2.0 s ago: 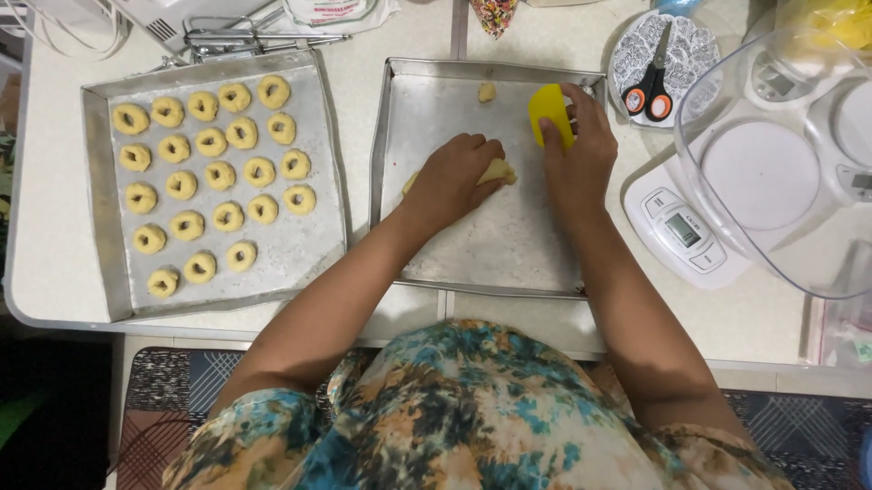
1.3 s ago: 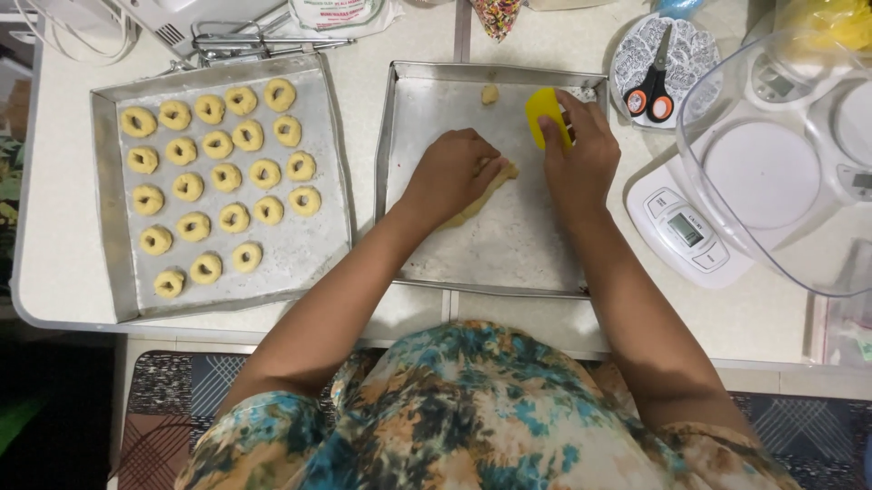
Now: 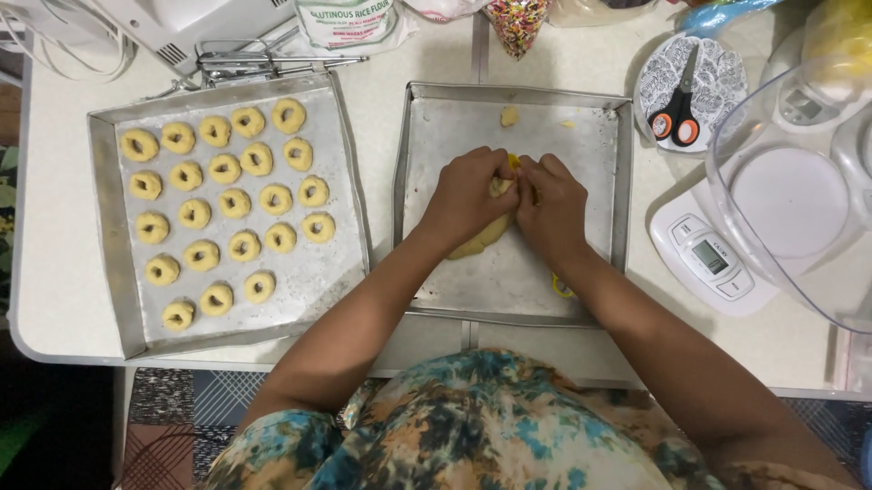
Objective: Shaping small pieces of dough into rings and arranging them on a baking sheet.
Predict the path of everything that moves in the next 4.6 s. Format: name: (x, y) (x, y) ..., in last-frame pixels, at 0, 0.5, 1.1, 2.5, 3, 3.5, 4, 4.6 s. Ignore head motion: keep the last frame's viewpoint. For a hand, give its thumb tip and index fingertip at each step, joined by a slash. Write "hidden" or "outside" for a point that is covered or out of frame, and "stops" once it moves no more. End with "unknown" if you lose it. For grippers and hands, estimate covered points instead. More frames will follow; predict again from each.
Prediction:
yellow plastic spatula: (535, 218) (541, 292) (601, 325) (603, 280) stops
small piece of dough: (508, 117) (508, 117) (508, 117) (508, 117) (520, 130) (532, 145) (532, 157) (527, 152)
left hand: (521, 189)/(505, 182) (510, 185)/(502, 178) (502, 181)/(497, 176) (495, 134)/(497, 134) (491, 121)/(498, 113) (537, 161)/(526, 125) (545, 178)/(536, 147) (539, 165)/(532, 135)
right hand: (522, 172)/(517, 182) (524, 185)/(518, 195) (558, 207)/(573, 219) (573, 118)/(553, 121) (508, 131)/(502, 137) (526, 151)/(526, 126) (534, 152)/(531, 153) (524, 158)/(527, 127)

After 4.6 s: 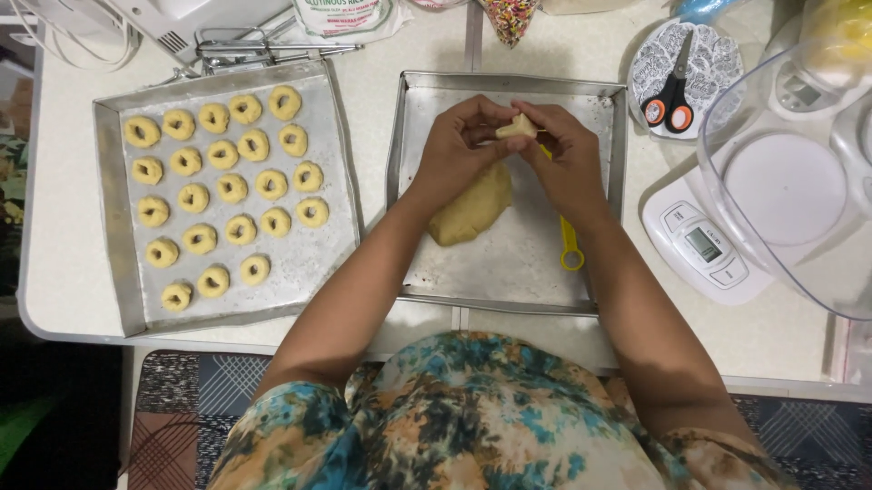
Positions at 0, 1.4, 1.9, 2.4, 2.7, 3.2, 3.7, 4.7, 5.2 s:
small piece of dough: (516, 129) (524, 130) (512, 124) (506, 131) (510, 134) (523, 135) (477, 95) (514, 124) (528, 118)
left hand: (528, 142)/(522, 112) (536, 143)/(523, 121) (499, 117)/(509, 105) (515, 130)/(522, 135) (521, 133)/(525, 141) (527, 135)/(536, 136) (477, 97)/(492, 88) (519, 137)/(502, 114) (522, 138)/(518, 112)
right hand: (513, 135)/(517, 104) (513, 132)/(521, 116) (515, 133)/(521, 98) (515, 134)/(513, 116) (525, 124)/(525, 130) (550, 117)/(543, 127) (485, 186)/(492, 176) (513, 133)/(513, 104) (532, 122)/(525, 109)

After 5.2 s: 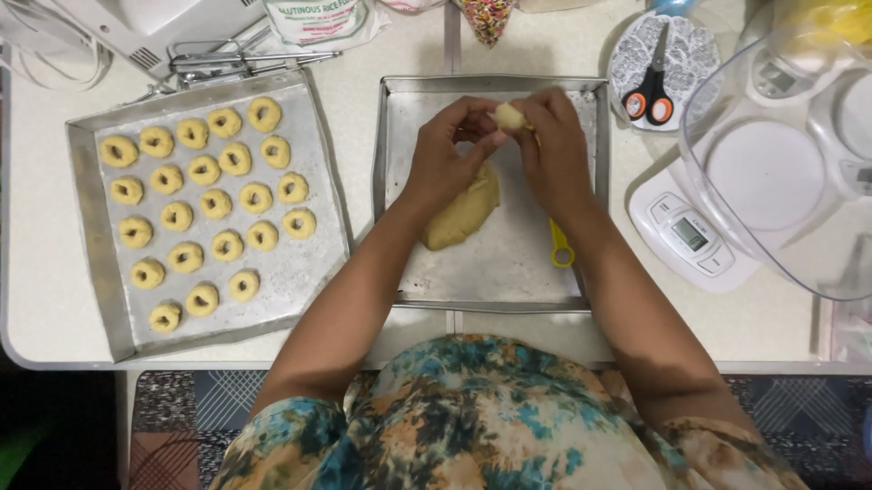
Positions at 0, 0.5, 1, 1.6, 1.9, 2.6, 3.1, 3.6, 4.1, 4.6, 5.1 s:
small piece of dough: (510, 117) (794, 156) (782, 172) (782, 172) (782, 172) (782, 172) (782, 172) (782, 172) (784, 168) (539, 137) (517, 126)
left hand: (505, 137)/(499, 111) (512, 161)/(512, 146) (504, 163)/(506, 144) (504, 157)/(505, 144) (502, 158)/(506, 145) (504, 159)/(505, 153) (504, 155)/(506, 148) (498, 155)/(504, 146) (501, 154)/(505, 146) (525, 166)/(517, 124) (519, 140)/(513, 118)
right hand: (513, 120)/(507, 108) (788, 156)/(801, 144) (543, 128)/(542, 108) (522, 132)/(516, 130) (520, 133)/(513, 134) (523, 140)/(512, 138) (528, 134)/(519, 130) (799, 91)/(791, 77) (776, 187)/(776, 154) (532, 152)/(550, 113) (518, 139)/(525, 120)

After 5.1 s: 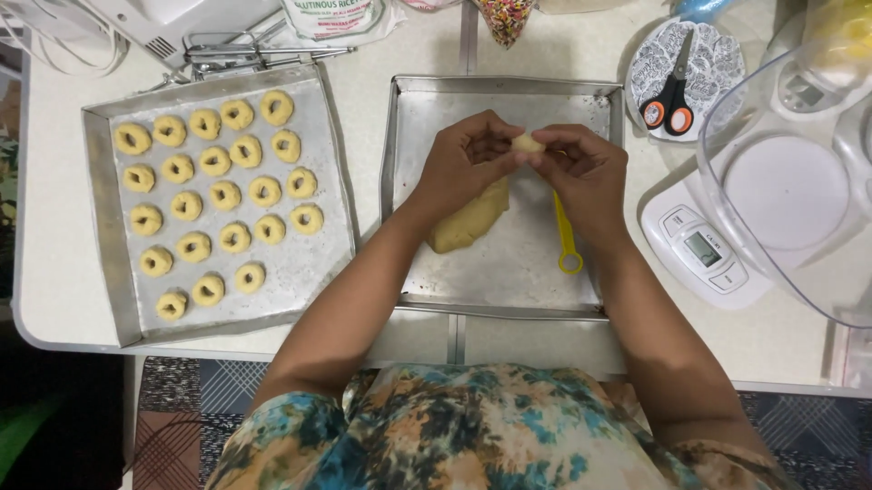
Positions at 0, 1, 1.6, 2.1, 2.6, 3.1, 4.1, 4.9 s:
left hand: (528, 157)/(523, 135) (521, 154)/(512, 140) (528, 150)/(523, 132) (525, 156)/(522, 145) (523, 157)/(521, 147) (531, 160)/(524, 146) (529, 139)/(534, 130) (538, 153)/(540, 121)
right hand: (527, 154)/(535, 136) (519, 152)/(525, 129) (526, 144)/(537, 117) (542, 136)/(540, 136) (535, 152)/(531, 142) (542, 141)/(541, 134) (533, 143)/(536, 114) (541, 139)/(546, 121)

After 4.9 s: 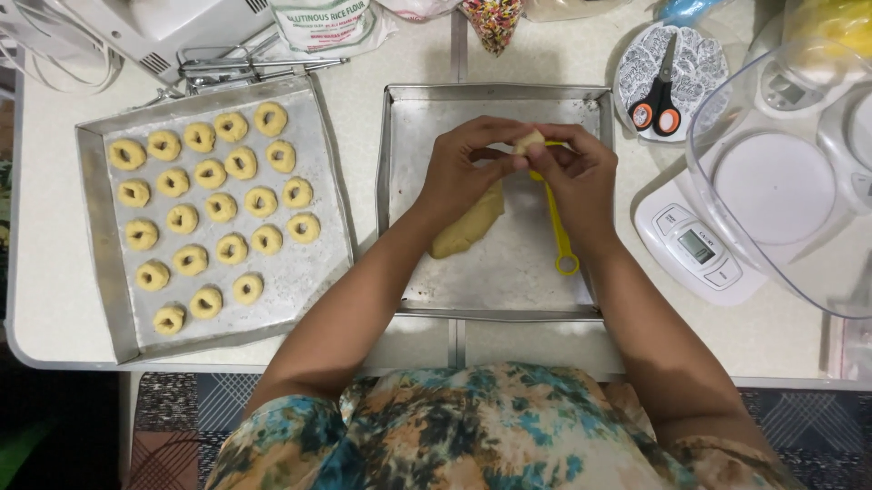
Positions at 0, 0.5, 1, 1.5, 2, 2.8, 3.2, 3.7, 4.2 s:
small piece of dough: (529, 142) (516, 156) (522, 158) (522, 146) (515, 143) (518, 147) (516, 144) (522, 150) (515, 152)
left hand: (528, 157)/(528, 126) (513, 156)/(513, 149) (515, 153)/(523, 141) (513, 145)/(512, 138) (512, 136)/(518, 135) (527, 146)/(528, 144) (525, 151)/(521, 148) (522, 149)/(525, 154) (529, 162)/(523, 151)
right hand: (530, 144)/(534, 127) (518, 156)/(515, 135) (531, 145)/(521, 139) (530, 142)/(527, 131) (522, 151)/(530, 117) (528, 147)/(531, 136) (509, 158)/(518, 126) (517, 159)/(521, 129) (513, 157)/(514, 135)

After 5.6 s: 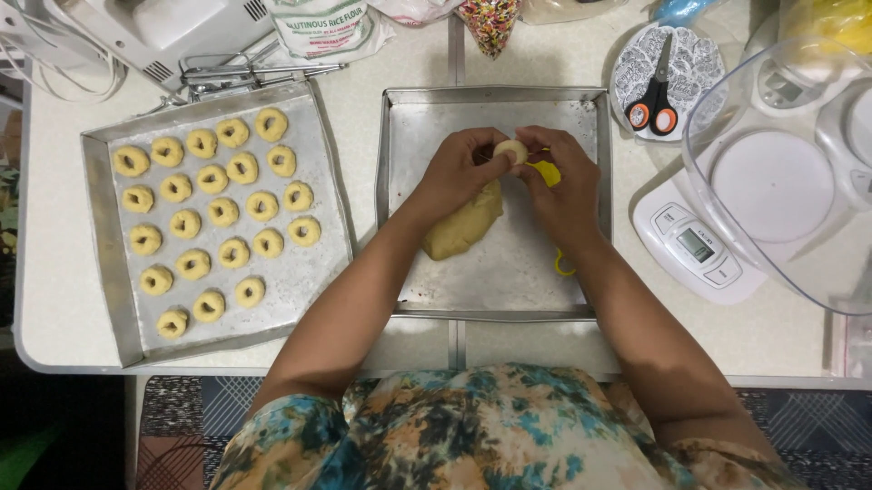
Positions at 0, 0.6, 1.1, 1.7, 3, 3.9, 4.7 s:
left hand: (514, 155)/(517, 157) (500, 142)/(511, 154) (509, 138)/(517, 152) (521, 151)/(519, 152) (517, 149)/(524, 162) (508, 141)/(515, 168) (520, 146)/(519, 176)
right hand: (515, 160)/(521, 128) (524, 148)/(542, 116) (531, 144)/(547, 116) (523, 143)/(519, 134) (530, 147)/(521, 163) (529, 149)/(523, 150) (513, 155)/(512, 147)

